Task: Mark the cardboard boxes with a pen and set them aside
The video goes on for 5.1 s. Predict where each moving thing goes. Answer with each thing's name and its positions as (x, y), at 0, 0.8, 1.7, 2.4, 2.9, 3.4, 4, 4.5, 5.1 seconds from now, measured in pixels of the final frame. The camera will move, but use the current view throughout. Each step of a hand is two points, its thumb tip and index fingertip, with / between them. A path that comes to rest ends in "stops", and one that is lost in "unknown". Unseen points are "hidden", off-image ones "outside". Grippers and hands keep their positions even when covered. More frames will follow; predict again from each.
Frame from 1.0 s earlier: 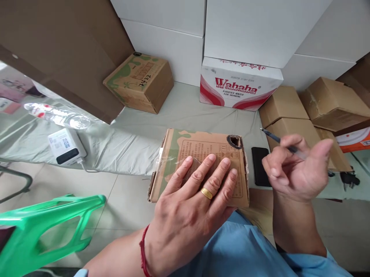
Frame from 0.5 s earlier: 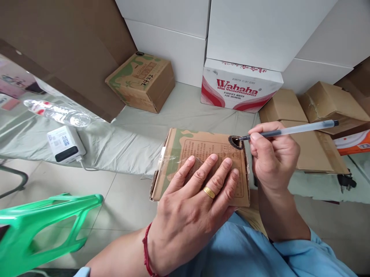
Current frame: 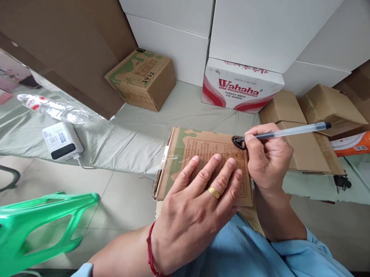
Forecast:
green-patterned cardboard box: (205, 166) (205, 166) (205, 166) (205, 166) (205, 166) (205, 167) (213, 167) (209, 162) (235, 112)
pen: (287, 132) (286, 132) (300, 141) (304, 150) (292, 148) (305, 156) (248, 158) stops
left hand: (235, 198)/(241, 173) (236, 200)/(242, 174) (236, 198)/(242, 174) (237, 200)/(243, 174) (237, 200)/(242, 174) (235, 199)/(242, 174) (199, 207)/(224, 185) (187, 192)/(212, 135) (217, 135)/(233, 106)
right hand: (249, 135)/(245, 142) (251, 132)/(247, 138) (262, 135)/(259, 142) (263, 145)/(259, 149) (253, 142)/(248, 145) (274, 141)/(271, 136) (255, 165)/(262, 153) (251, 170)/(269, 165) (252, 173)/(267, 170)

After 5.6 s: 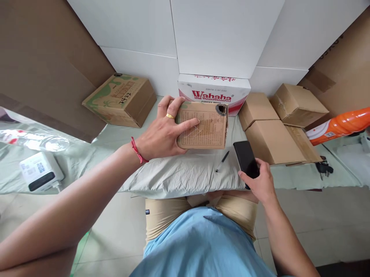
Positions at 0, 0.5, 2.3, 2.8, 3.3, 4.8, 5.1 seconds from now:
green-patterned cardboard box: (201, 126) (198, 130) hidden hidden (98, 139) stops
black smartphone: (246, 160) (237, 139) (239, 161) stops
plain taped cardboard box: (274, 142) (274, 142) (274, 142) (274, 142) (274, 142) (279, 147) (219, 166)
right hand: (241, 170)/(253, 160) (214, 150)/(244, 136) (233, 170)/(247, 160) (234, 170)/(247, 160) (233, 170)/(246, 160) (286, 166)/(298, 148) (243, 180)/(232, 162)

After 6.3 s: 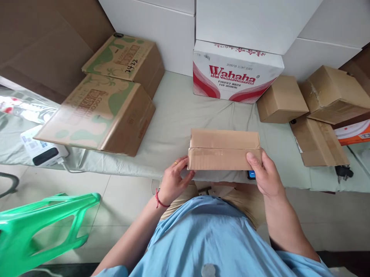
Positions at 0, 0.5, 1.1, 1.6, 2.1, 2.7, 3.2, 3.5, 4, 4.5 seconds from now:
plain taped cardboard box: (224, 150) (233, 146) (224, 149) (223, 147) (223, 147) (223, 147) (223, 147) (230, 141) (224, 158) (218, 150)
left hand: (191, 169)/(194, 164) (198, 178)/(202, 159) (195, 171)/(194, 160) (166, 164)/(173, 166) (166, 161)/(170, 164) (166, 161)/(170, 163) (178, 162)/(184, 159) (200, 181)/(198, 156) (198, 175)/(193, 156) (192, 173)/(185, 156)
right hand: (247, 154)/(245, 142) (267, 152)/(259, 146) (252, 156)/(250, 142) (284, 147)/(275, 147) (277, 149)/(275, 154) (277, 149)/(275, 154) (281, 147)/(272, 150) (259, 147)/(255, 141) (255, 162)/(254, 149) (250, 170)/(249, 157)

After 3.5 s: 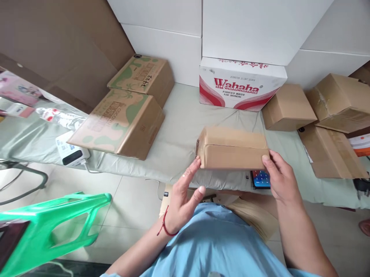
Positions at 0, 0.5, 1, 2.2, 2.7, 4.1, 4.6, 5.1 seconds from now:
plain taped cardboard box: (233, 148) (227, 164) (221, 157) (211, 161) (217, 159) (234, 154) (228, 148) (204, 153)
left hand: (202, 187)/(201, 162) (200, 180)/(196, 161) (195, 178)/(189, 161) (180, 182)/(173, 169) (176, 190)/(174, 158) (212, 195)/(208, 170) (197, 186)/(201, 173) (190, 189)/(179, 155)
right hand: (262, 155)/(259, 148) (258, 170)/(258, 157) (254, 178)/(253, 164) (239, 181)/(238, 169) (247, 173)/(241, 172) (230, 171)/(230, 179) (217, 173)/(219, 168) (240, 171)/(234, 159)

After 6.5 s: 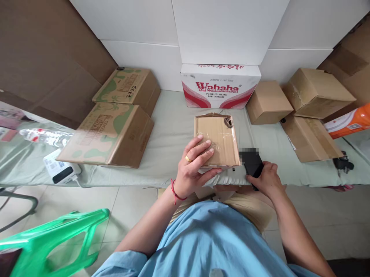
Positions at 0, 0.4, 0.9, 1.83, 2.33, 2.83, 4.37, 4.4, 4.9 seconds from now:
black smartphone: (252, 164) (267, 142) (243, 141) (258, 153) (258, 157) stops
plain taped cardboard box: (216, 141) (219, 142) (209, 136) (181, 155) (166, 121) (170, 96) (167, 97) stops
plain brown cardboard box: (268, 102) (268, 102) (268, 102) (268, 102) (268, 102) (268, 102) (237, 150) (228, 153) (200, 161)
left hand: (221, 171)/(216, 151) (221, 169)/(216, 151) (219, 168)/(216, 151) (158, 162)/(160, 160) (154, 132)/(161, 136) (165, 111)/(166, 113) (167, 162)/(173, 151) (159, 162)/(169, 149) (190, 181)/(174, 141)
right hand: (248, 175)/(261, 164) (246, 159)/(273, 138) (223, 157)/(250, 135) (251, 162)/(264, 154) (268, 162)/(276, 157) (270, 163)/(279, 158) (269, 171)/(244, 157) (269, 171)/(244, 157) (226, 186)/(217, 166)

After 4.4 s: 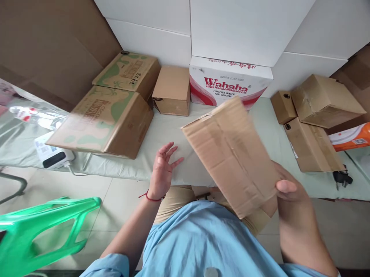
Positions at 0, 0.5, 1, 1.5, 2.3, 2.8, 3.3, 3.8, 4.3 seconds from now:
plain brown cardboard box: (234, 155) (203, 161) (205, 150) (195, 151) (196, 150) (213, 143) (232, 131) (238, 123) (242, 121)
left hand: (159, 157)/(170, 145) (191, 182)/(176, 137) (208, 183)/(206, 172) (180, 164)/(189, 157) (186, 171)/(197, 164) (157, 166)/(185, 158) (192, 149)/(205, 142) (209, 153)/(216, 159) (208, 162)/(206, 164)
right hand: (275, 179)/(248, 160) (226, 188)/(218, 167) (226, 181)/(220, 166) (222, 185)/(213, 174) (203, 188)/(190, 170) (228, 159)/(235, 144) (250, 147)/(250, 146) (242, 151)/(237, 152) (247, 138)/(254, 145)

